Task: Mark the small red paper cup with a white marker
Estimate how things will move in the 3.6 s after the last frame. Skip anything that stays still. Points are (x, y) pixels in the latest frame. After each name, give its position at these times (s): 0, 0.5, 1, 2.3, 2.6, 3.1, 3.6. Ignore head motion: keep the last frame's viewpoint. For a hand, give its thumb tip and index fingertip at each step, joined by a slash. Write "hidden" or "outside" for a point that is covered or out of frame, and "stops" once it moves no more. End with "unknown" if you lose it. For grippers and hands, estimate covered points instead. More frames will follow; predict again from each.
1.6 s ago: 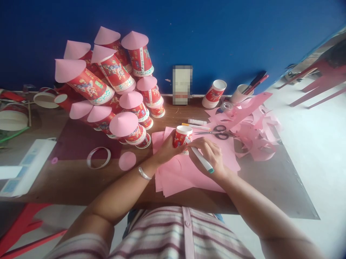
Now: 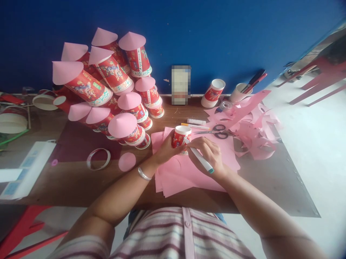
white marker with teal end: (201, 160) (206, 156) (211, 152) (202, 165) (199, 165) (197, 166) (200, 163)
left hand: (189, 146)/(185, 134) (186, 145)/(186, 135) (182, 145)/(187, 138) (184, 144)/(183, 137) stops
right hand: (190, 148)/(185, 145) (195, 143)/(192, 144) (196, 141)/(196, 143) (188, 152)/(185, 154) (187, 154)/(182, 152) (186, 153)/(182, 153) (189, 152)/(185, 151)

